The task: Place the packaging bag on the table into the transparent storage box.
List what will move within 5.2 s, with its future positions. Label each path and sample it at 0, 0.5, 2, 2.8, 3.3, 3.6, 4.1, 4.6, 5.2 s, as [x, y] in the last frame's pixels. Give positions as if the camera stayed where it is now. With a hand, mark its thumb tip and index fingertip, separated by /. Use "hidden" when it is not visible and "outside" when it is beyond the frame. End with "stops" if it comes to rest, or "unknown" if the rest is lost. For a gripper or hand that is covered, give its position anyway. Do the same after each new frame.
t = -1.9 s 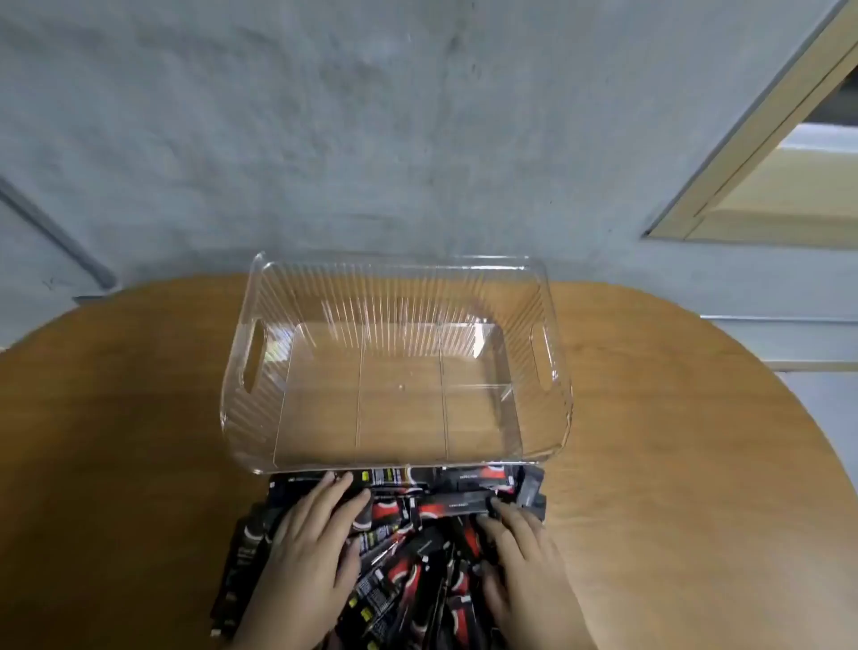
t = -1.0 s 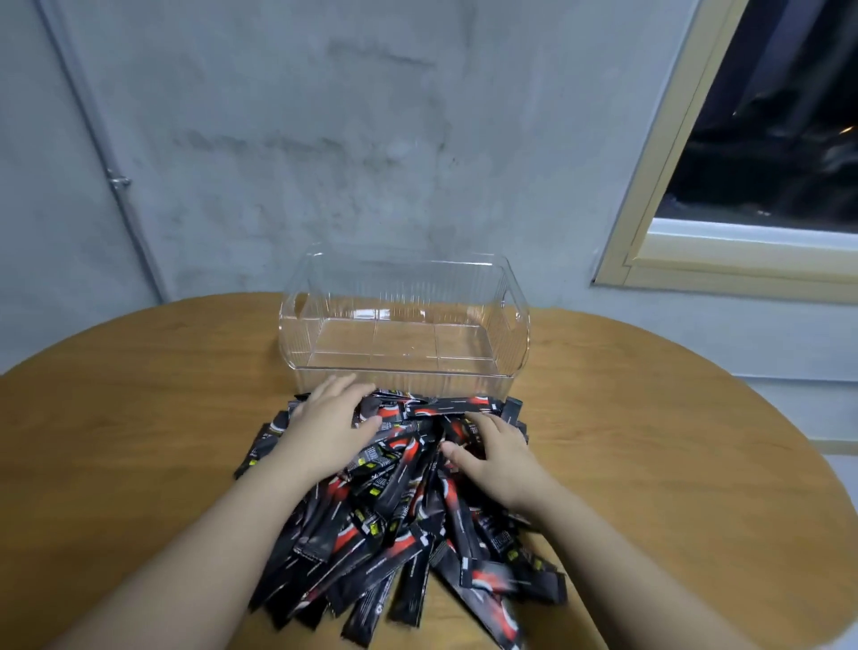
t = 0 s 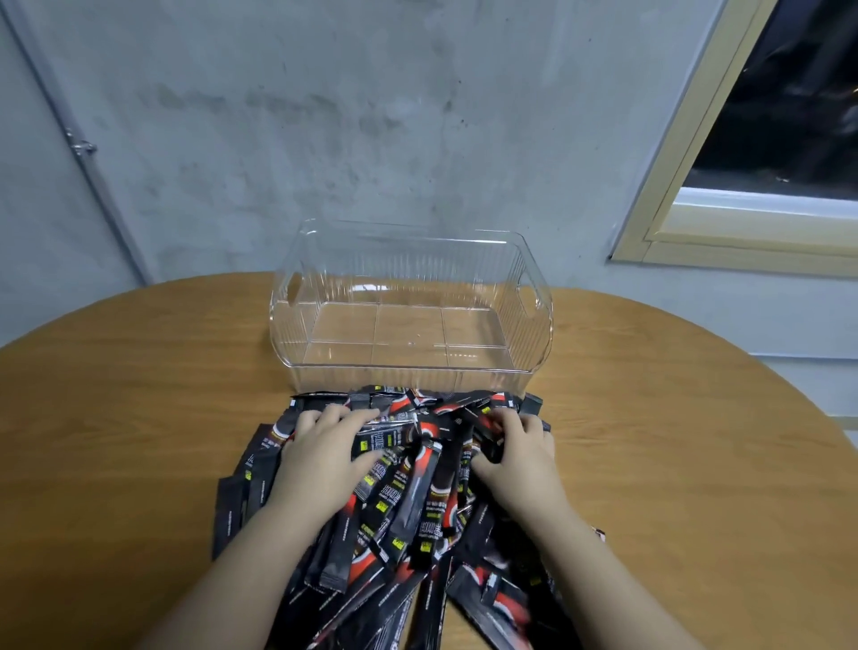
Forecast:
pile of black and red sachets: [402, 509] [407, 504] [407, 504] [403, 515] [401, 479] [403, 468] [409, 446] [413, 430] [408, 460]
left hand: [382, 440]/[377, 397] [346, 415]/[379, 374] [396, 356]/[396, 331] outside/[386, 497] [413, 595]/[382, 474] [374, 545]/[357, 452] [359, 499]/[373, 426] [359, 428]/[379, 368] [398, 334]/[368, 274]
right hand: [476, 451]/[489, 408] [503, 415]/[495, 394] [464, 346]/[474, 324] outside/[533, 532] [480, 568]/[519, 515] [497, 544]/[534, 521] [517, 501]/[538, 486] [494, 408]/[507, 400] [473, 316]/[496, 316]

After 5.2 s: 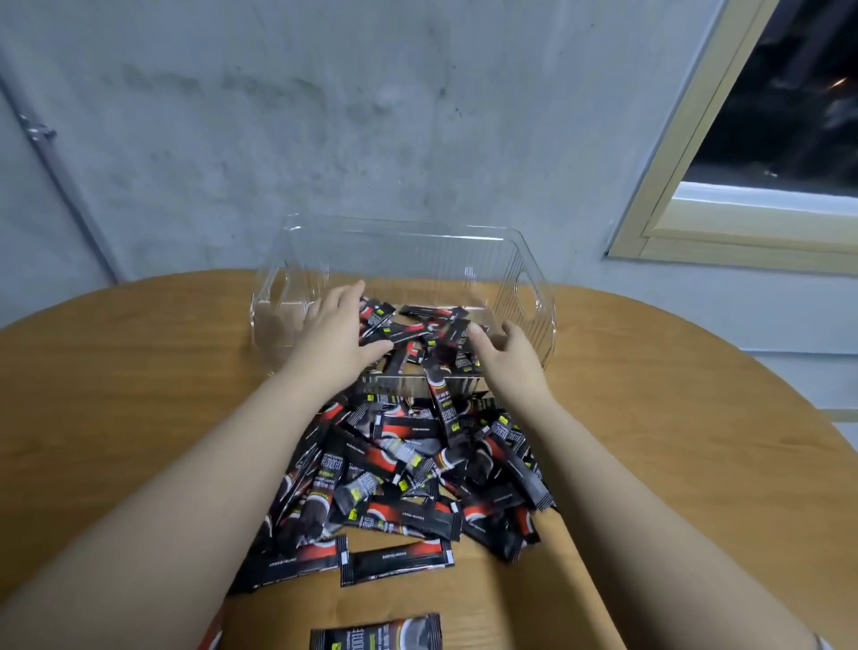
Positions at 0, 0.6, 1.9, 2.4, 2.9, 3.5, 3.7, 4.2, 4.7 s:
pile of black and red sachets: [402, 476] [385, 479] [376, 443] [392, 302] [402, 477] [395, 467] [386, 464] [383, 453] [420, 462]
left hand: [390, 341]/[357, 275] [321, 495]/[276, 409] [307, 437]/[321, 385] [355, 292]/[363, 242] [371, 377]/[374, 325] [367, 461]/[350, 384] [341, 498]/[323, 400] [345, 452]/[321, 394] [344, 439]/[345, 421]
right hand: [471, 321]/[494, 320] [398, 475]/[445, 370] [427, 402]/[413, 366] [449, 305]/[453, 284] [444, 394]/[462, 334] [384, 487]/[399, 390] [382, 468]/[404, 411] [399, 438]/[400, 400] [475, 329]/[500, 281]

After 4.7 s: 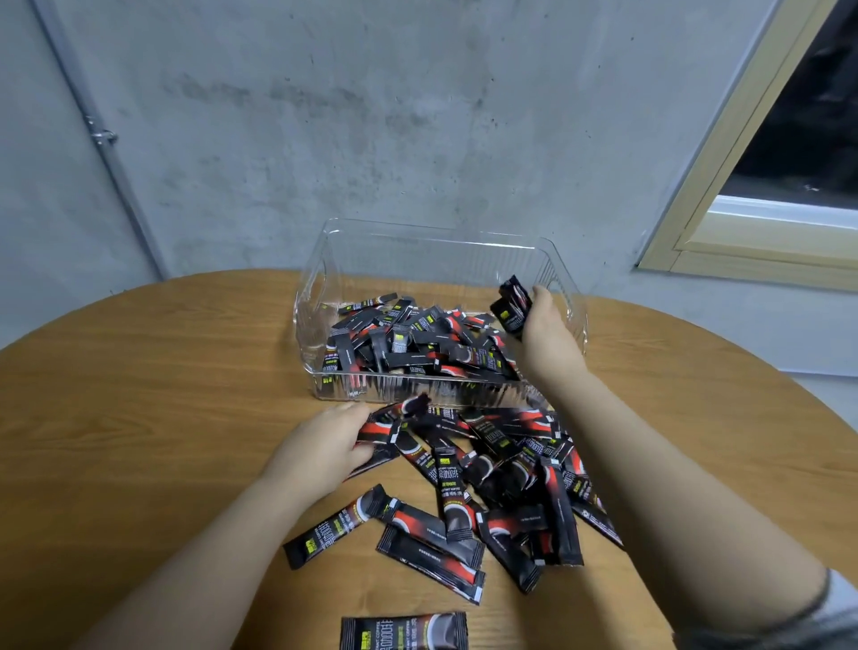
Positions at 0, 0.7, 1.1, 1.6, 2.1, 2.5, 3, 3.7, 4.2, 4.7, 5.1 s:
pile of black and red sachets: [449, 462] [447, 355] [472, 486] [471, 486] [459, 468] [469, 455] [466, 402] [434, 346] [440, 352] [440, 352] [482, 453]
left hand: [375, 437]/[376, 419] [438, 376]/[428, 334] [409, 569]/[402, 442] [445, 581]/[450, 475] [429, 511]/[406, 424] [406, 481]/[419, 446] [381, 406]/[401, 377] [426, 350]/[432, 334] [416, 494]/[406, 433] [460, 549]/[438, 449] [499, 548]/[477, 434]
right hand: [505, 335]/[532, 290] [519, 436]/[533, 397] [540, 512]/[572, 432] [482, 515]/[530, 432] [475, 442]/[549, 412] [524, 439]/[560, 411] [536, 408]/[569, 365] [495, 331]/[517, 288] [545, 501]/[557, 454] [589, 533]/[583, 523] [505, 554]/[537, 449]

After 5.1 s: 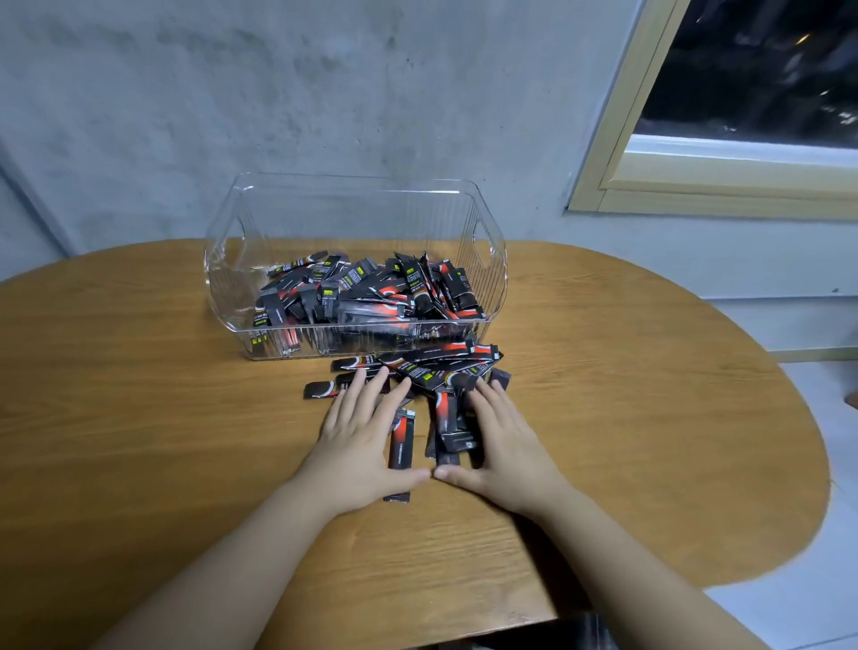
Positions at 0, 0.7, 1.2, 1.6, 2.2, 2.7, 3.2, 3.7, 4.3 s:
pile of black and red sachets: [416, 389] [402, 382] [408, 378] [405, 385] [398, 370] [377, 271] [367, 285] stops
left hand: [435, 469]/[409, 371] [381, 405]/[362, 345] [378, 399]/[362, 346] [380, 400]/[378, 357] [368, 382]/[351, 348] [351, 277]/[328, 265] [363, 266]/[347, 242] [392, 415]/[367, 346] [385, 392]/[385, 364]
right hand: [436, 469]/[469, 379] [422, 421]/[443, 335] [409, 422]/[431, 341] [420, 400]/[431, 362] [424, 385]/[440, 367] [427, 282]/[438, 274] [406, 240]/[451, 227] [434, 386]/[461, 339] [433, 394]/[455, 357]

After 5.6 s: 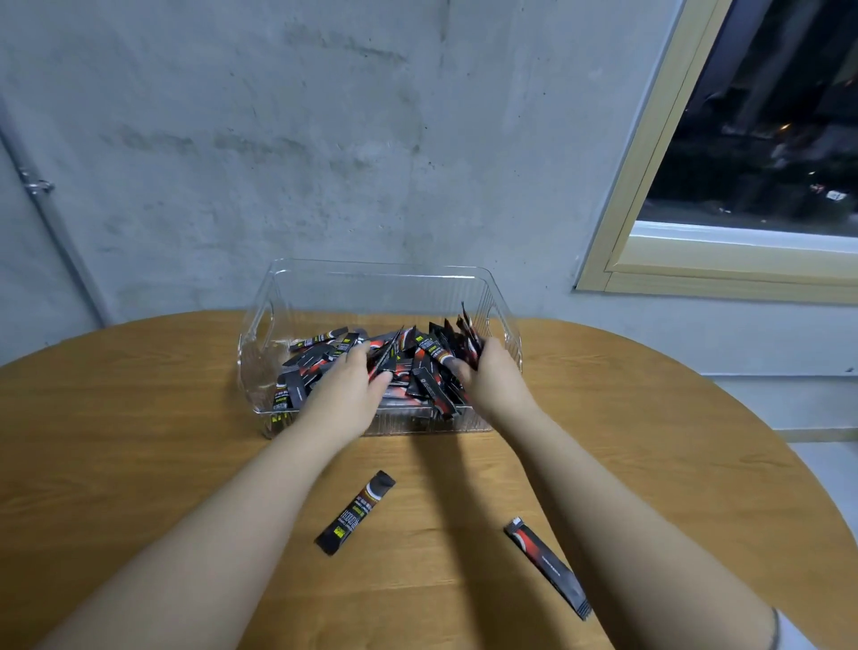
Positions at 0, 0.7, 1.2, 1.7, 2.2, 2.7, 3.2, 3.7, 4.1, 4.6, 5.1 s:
transparent plastic storage box: [381, 347] [381, 347] [381, 347] [367, 375] [350, 458] [337, 499] [351, 484] [355, 496] [357, 497] stops
pile of black and red sachets: [395, 365] [389, 372] [389, 372] [389, 372] [349, 476] [335, 529] [344, 527] [355, 552] [352, 551] [369, 552] [362, 554]
single black and red sachet: [355, 512] [372, 478] [379, 389] [355, 421] hidden hidden hidden hidden hidden hidden hidden
single black and red sachet: [547, 567] [547, 567] [558, 557] [437, 402] [381, 500] hidden hidden hidden hidden hidden hidden
left hand: [387, 369]/[365, 338] [374, 483]/[377, 478] [376, 393]/[358, 380] [341, 435]/[334, 454] [286, 524]/[298, 496] [244, 559]/[261, 518] [304, 491]/[276, 452] [316, 507]/[310, 465] [314, 507]/[307, 463] [310, 507]/[281, 459] [325, 590]/[277, 481]
right hand: [453, 359]/[470, 352] [493, 498]/[517, 487] [517, 534]/[542, 533] [425, 345]/[443, 342] [391, 504]/[418, 420] [385, 571]/[396, 466] [343, 488]/[357, 446] [360, 486]/[382, 503] [319, 465]/[319, 447] [333, 471]/[341, 475] [319, 479]/[337, 462]

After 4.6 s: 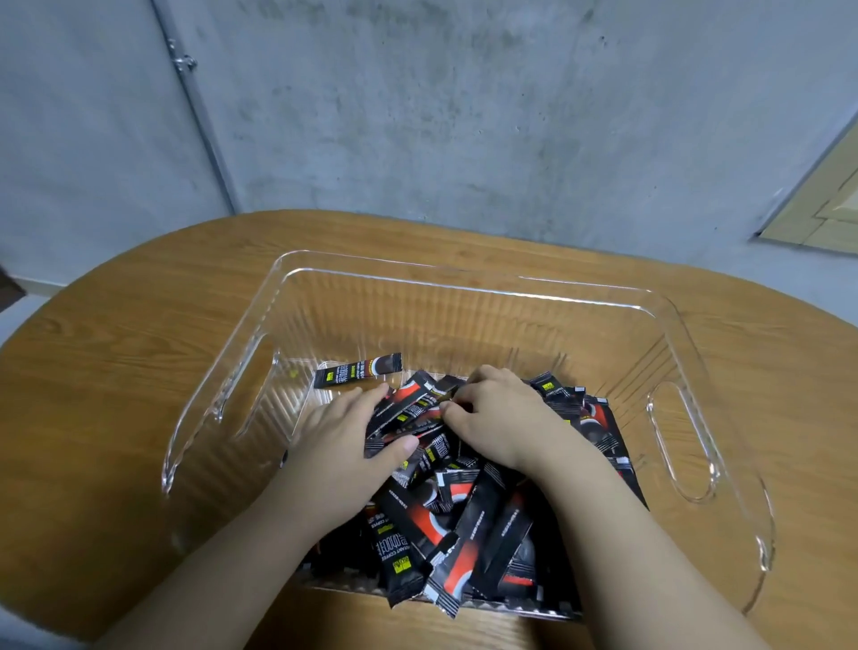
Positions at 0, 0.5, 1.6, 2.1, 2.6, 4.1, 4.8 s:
transparent plastic storage box: [465, 432] [467, 438] [450, 442] [446, 447] [440, 441] [431, 457] [450, 478]
pile of black and red sachets: [463, 485] [457, 487] [479, 482] [488, 475] [526, 487] [508, 485] [473, 492]
left hand: [413, 428]/[387, 372] [430, 526]/[382, 394] [429, 452]/[359, 380] [448, 419]/[421, 350] [522, 396]/[497, 336] [509, 427]/[520, 379] [420, 515]/[444, 459]
right hand: [438, 396]/[443, 402] [424, 401]/[441, 387] [633, 433]/[607, 410] [624, 443]/[612, 423] [623, 438]/[610, 426] [649, 494]/[617, 470] [547, 569]/[532, 527]

